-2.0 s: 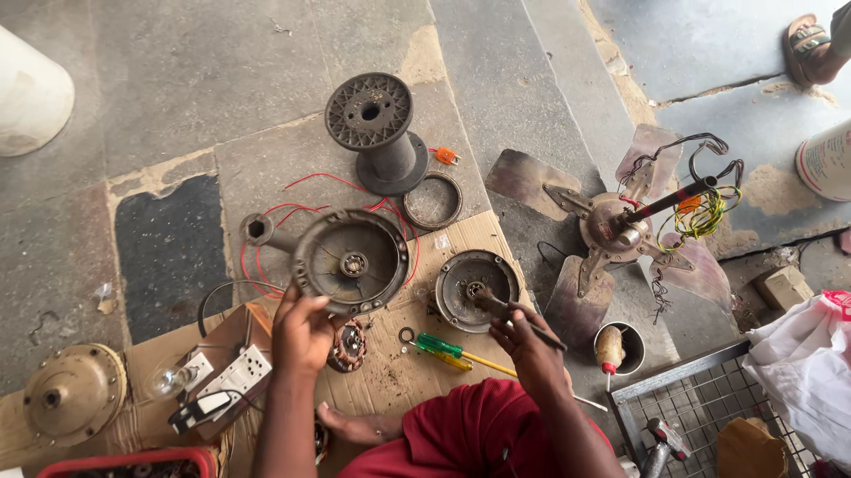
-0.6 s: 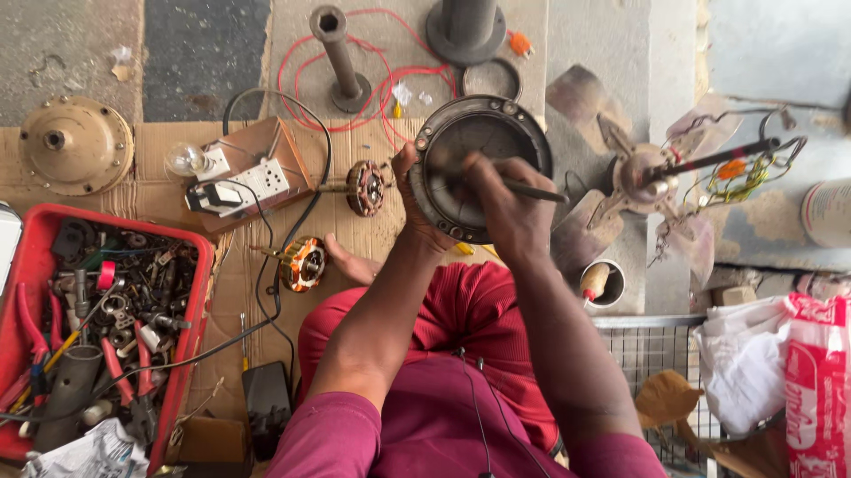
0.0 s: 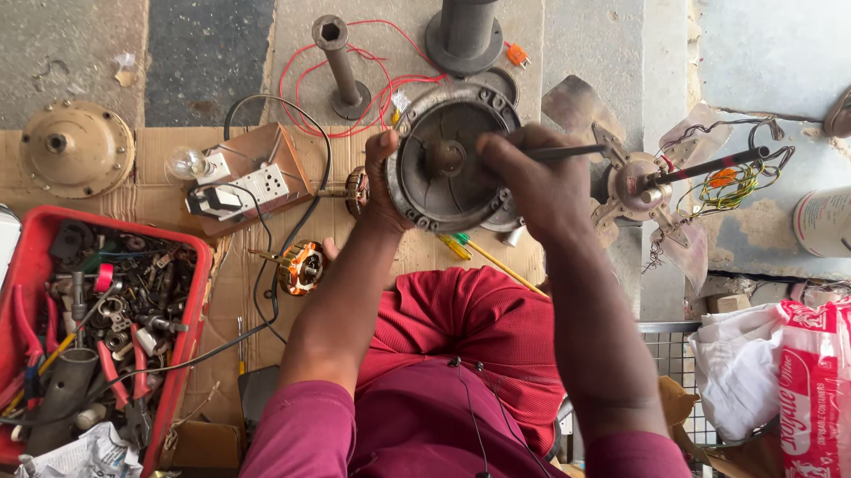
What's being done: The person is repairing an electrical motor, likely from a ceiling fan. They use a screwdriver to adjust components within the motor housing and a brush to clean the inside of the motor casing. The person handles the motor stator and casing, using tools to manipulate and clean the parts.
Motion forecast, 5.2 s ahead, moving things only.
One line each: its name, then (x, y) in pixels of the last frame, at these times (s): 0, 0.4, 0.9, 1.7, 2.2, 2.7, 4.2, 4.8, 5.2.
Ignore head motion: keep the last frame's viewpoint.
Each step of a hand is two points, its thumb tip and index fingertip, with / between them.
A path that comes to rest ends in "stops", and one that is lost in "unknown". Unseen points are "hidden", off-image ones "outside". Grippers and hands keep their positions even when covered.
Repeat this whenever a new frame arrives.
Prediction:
tan metal motor cover with dark interior: (452, 157) (448, 150) (440, 153) (437, 163) (437, 188) (446, 169) (457, 152) (438, 173) (467, 183)
dark-handled cleaning brush: (525, 155) (499, 163) (524, 152) (460, 192) (466, 160) (475, 170) (506, 167) (543, 134) (515, 179)
left hand: (389, 133)/(452, 124) (409, 135)/(455, 133) (394, 119)/(445, 117) (391, 107)/(443, 119) (413, 109)/(457, 128) (431, 100)/(465, 122) (444, 113)/(476, 106) (418, 114)/(446, 131) (433, 128)/(484, 146)
right hand: (476, 159)/(474, 159) (470, 177)/(470, 174) (488, 156)/(485, 142) (442, 187)/(440, 165) (457, 180)/(453, 167) (469, 176)/(467, 178) (491, 161)/(490, 149) (515, 158)/(506, 151) (500, 164)/(498, 151)

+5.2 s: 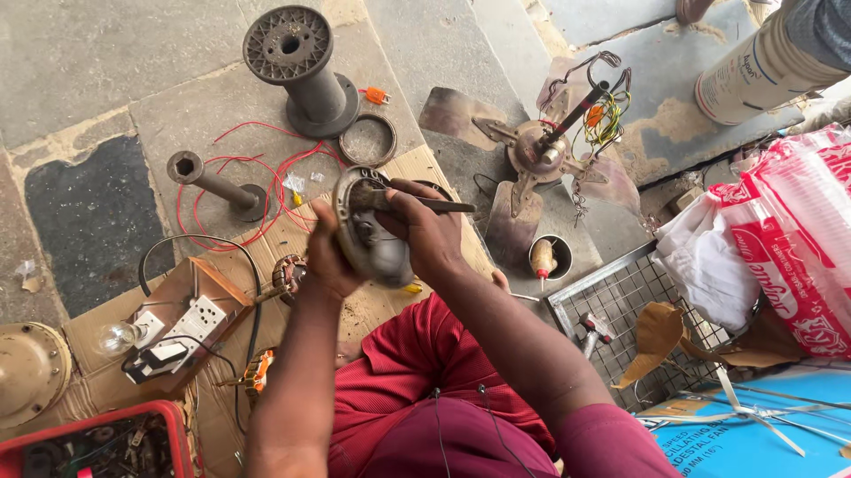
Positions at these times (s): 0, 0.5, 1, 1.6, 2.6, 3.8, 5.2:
tan metal motor cover with dark interior: (374, 228) (371, 211) (371, 208) (366, 216) (360, 215) (365, 225) (336, 348)
dark-handled cleaning brush: (415, 203) (478, 162) (475, 177) (410, 200) (422, 234) (429, 217) (369, 251)
oil squeeze bottle with red cap: (541, 258) (541, 258) (541, 258) (541, 258) (541, 258) (541, 258) (575, 283)
left hand: (316, 199)/(374, 188) (358, 182)/(375, 174) (349, 176)/(380, 175) (327, 184)/(366, 191) (316, 213)/(359, 202) (354, 235)/(344, 175) (246, 366)/(281, 313)
right hand: (393, 198)/(389, 186) (441, 187)/(429, 176) (449, 178)/(448, 165) (432, 187)/(413, 186) (369, 231)/(362, 217) (406, 217)/(398, 211) (569, 267)/(578, 276)

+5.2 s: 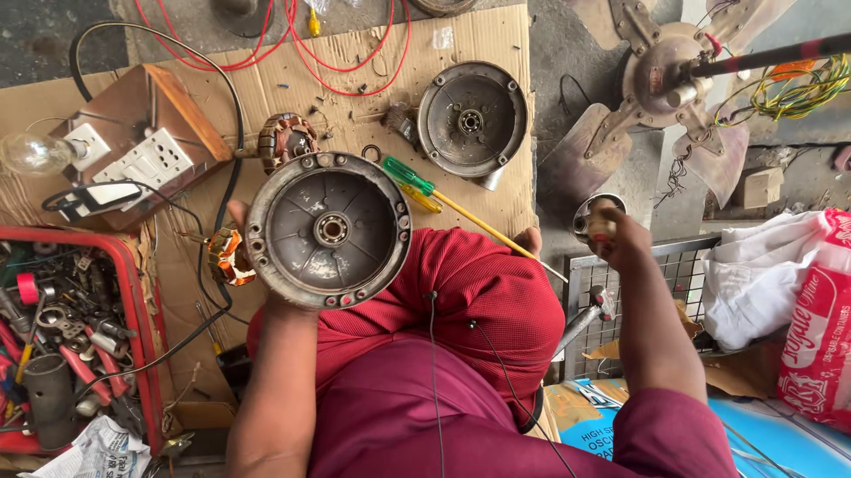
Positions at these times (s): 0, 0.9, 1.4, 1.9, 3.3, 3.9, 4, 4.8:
tan metal motor cover with dark interior: (330, 230) (408, 177) (411, 173) (411, 167) (420, 165) (422, 168) stops
oil squeeze bottle with red cap: (601, 222) (530, 114) (522, 127) (521, 127) (509, 127) (505, 122) (503, 123) (506, 114)
left hand: (218, 224)/(272, 165) (286, 151)/(366, 106) (297, 136)/(375, 106) (294, 131)/(371, 100) (300, 123)/(392, 89) (303, 126)/(406, 91) (302, 127)/(407, 90) (311, 130)/(401, 100)
right hand: (605, 205)/(607, 216) (564, 116)/(559, 80) (552, 135)/(559, 85) (547, 135)/(564, 69) (535, 134)/(556, 77) (532, 130)/(551, 76) (531, 128)/(550, 77) (527, 123)/(552, 67)

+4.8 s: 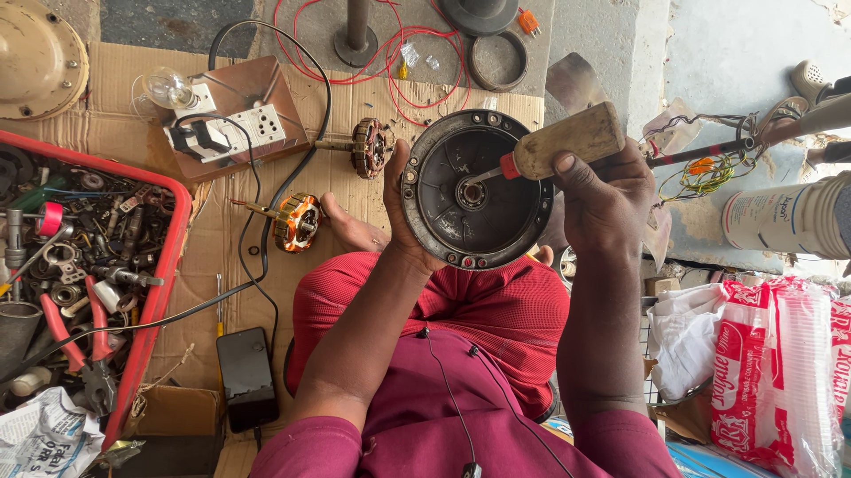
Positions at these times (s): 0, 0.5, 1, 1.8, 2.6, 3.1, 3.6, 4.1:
tan metal motor cover with dark interior: (476, 190) (476, 188) (476, 186) (471, 179) (468, 177) (469, 177) (473, 180) (454, 198)
oil squeeze bottle with red cap: (565, 142) (571, 137) (579, 132) (587, 135) (585, 146) (585, 148) (577, 147) (569, 154)
left hand: (396, 143)/(470, 137) (394, 141)/(478, 131) (394, 138)/(471, 131) (383, 128)/(482, 115) (380, 127)/(475, 111) (383, 127)/(462, 117) (392, 131)/(465, 122) (378, 151)/(441, 139)
right hand: (565, 159)/(580, 131) (574, 152)/(591, 122) (581, 150)/(599, 117) (588, 154)/(607, 119) (588, 164)/(611, 128) (587, 168)/(609, 130) (578, 166)/(592, 133) (591, 160)/(574, 157)

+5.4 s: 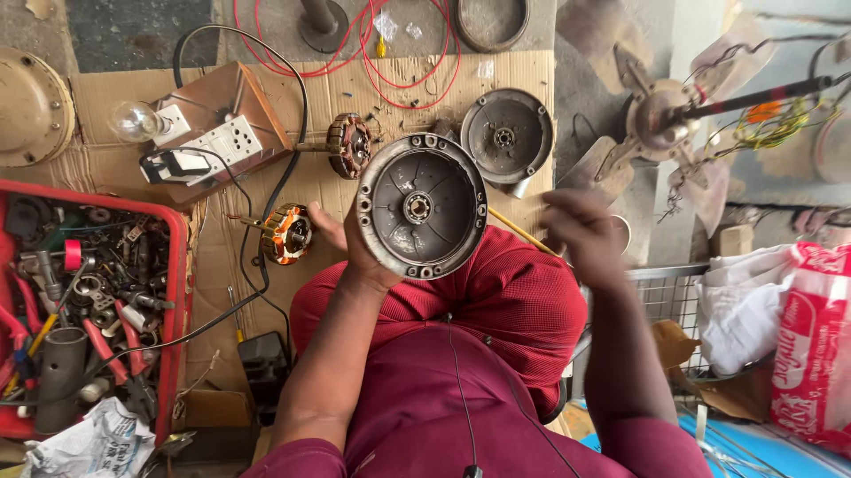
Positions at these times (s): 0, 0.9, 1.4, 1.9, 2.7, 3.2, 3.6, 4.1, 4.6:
tan metal motor cover with dark interior: (420, 206) (461, 212) (539, 150) (578, 150) (595, 154) (597, 153) (567, 160) (562, 167) (543, 167)
left hand: (311, 202)/(402, 163) (452, 261)/(454, 174) (313, 198)/(357, 222) (309, 209)/(344, 226) (336, 217)/(353, 227) (414, 220)/(418, 193) (540, 251)/(556, 132) (542, 235)/(570, 116) (552, 226)/(541, 102)
right hand: (555, 219)/(548, 205) (497, 150)/(455, 211) (633, 97)/(539, 175) (700, 96)/(559, 120) (729, 103)/(603, 86) (728, 101)/(600, 89) (683, 106)/(561, 101) (669, 107)/(554, 108) (647, 104)/(530, 123)

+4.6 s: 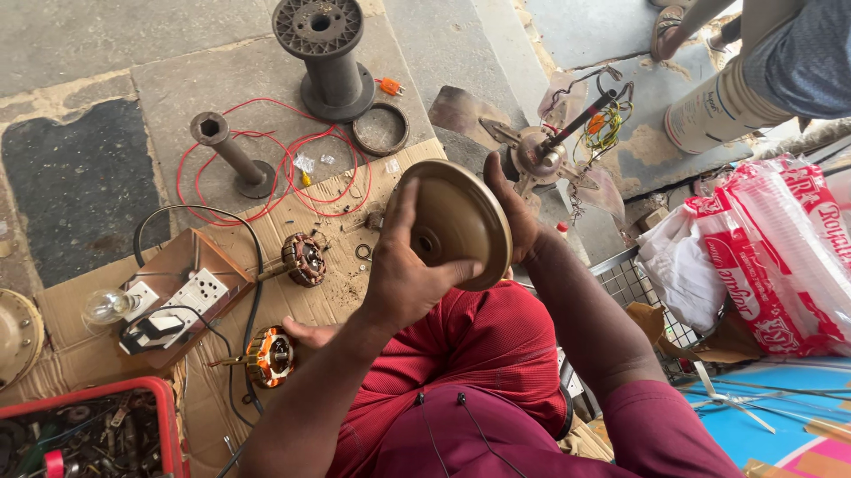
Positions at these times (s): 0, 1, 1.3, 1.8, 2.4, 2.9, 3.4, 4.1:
tan metal motor cover with dark interior: (451, 224) (466, 199) (490, 179) (505, 175) (504, 181) (482, 189) (449, 220) (383, 317)
left hand: (473, 262)/(423, 181) (303, 326)/(332, 333) (311, 341)/(328, 347) (322, 345)/(329, 346) (339, 307)/(342, 301) (405, 233)/(392, 209) (451, 210)/(402, 164) (299, 320)/(354, 282)
right hand: (502, 155)/(430, 198) (533, 134)/(441, 160) (568, 113)/(470, 128) (588, 112)/(493, 124) (586, 118)/(497, 126) (557, 126)/(480, 137) (511, 157)/(425, 170) (401, 275)/(409, 299)

